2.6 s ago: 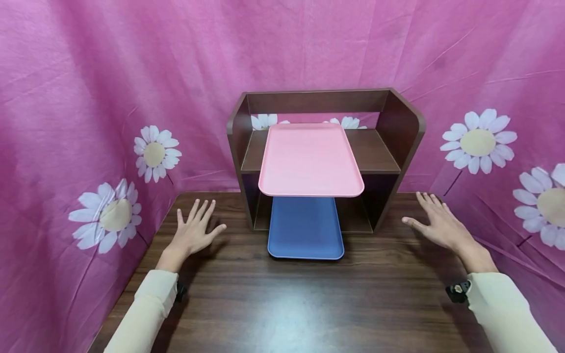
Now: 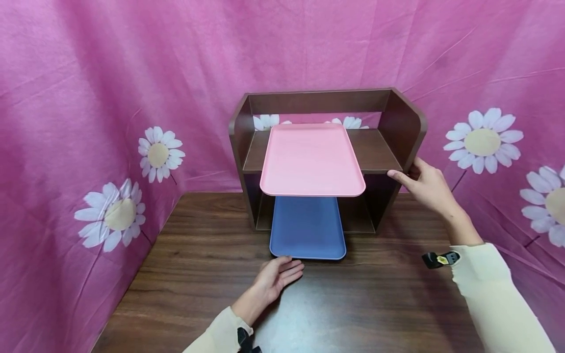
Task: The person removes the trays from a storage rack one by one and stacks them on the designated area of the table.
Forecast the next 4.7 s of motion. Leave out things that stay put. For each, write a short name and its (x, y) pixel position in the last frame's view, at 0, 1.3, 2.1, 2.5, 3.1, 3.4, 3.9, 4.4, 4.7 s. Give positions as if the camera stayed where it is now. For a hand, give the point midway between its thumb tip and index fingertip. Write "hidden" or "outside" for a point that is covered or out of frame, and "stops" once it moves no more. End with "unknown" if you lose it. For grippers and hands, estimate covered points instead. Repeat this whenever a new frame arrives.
blue plastic tray: (306, 221) (301, 215) (301, 214) (306, 216) (310, 217) (310, 219) (312, 224) (314, 230) (316, 234)
left hand: (298, 261) (291, 246) (289, 241) (287, 240) (282, 233) (275, 234) (267, 234) (261, 233) (259, 234)

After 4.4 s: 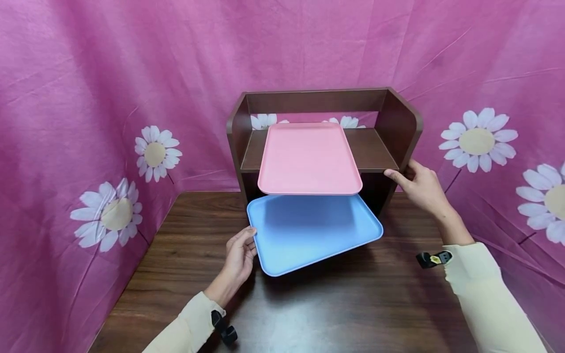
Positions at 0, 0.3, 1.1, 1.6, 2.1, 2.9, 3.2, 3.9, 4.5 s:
blue plastic tray: (312, 228) (313, 232) (318, 243) (318, 254) (317, 262) (319, 274) stops
left hand: (259, 232) (257, 234) (258, 241) (260, 249) (263, 253) (270, 263) (269, 264) (265, 254) (283, 209)

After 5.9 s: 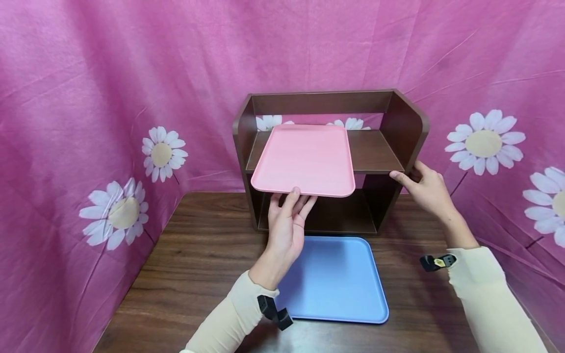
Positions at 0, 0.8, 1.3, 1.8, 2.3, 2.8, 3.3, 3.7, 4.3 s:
pink plastic tray: (306, 157) (307, 158) (310, 163) (316, 169) (318, 181) (321, 205) (321, 232) (323, 252) (320, 270)
left hand: (297, 187) (291, 188) (280, 190) (265, 190) (250, 197) (247, 212) (247, 234) (256, 248) (263, 261)

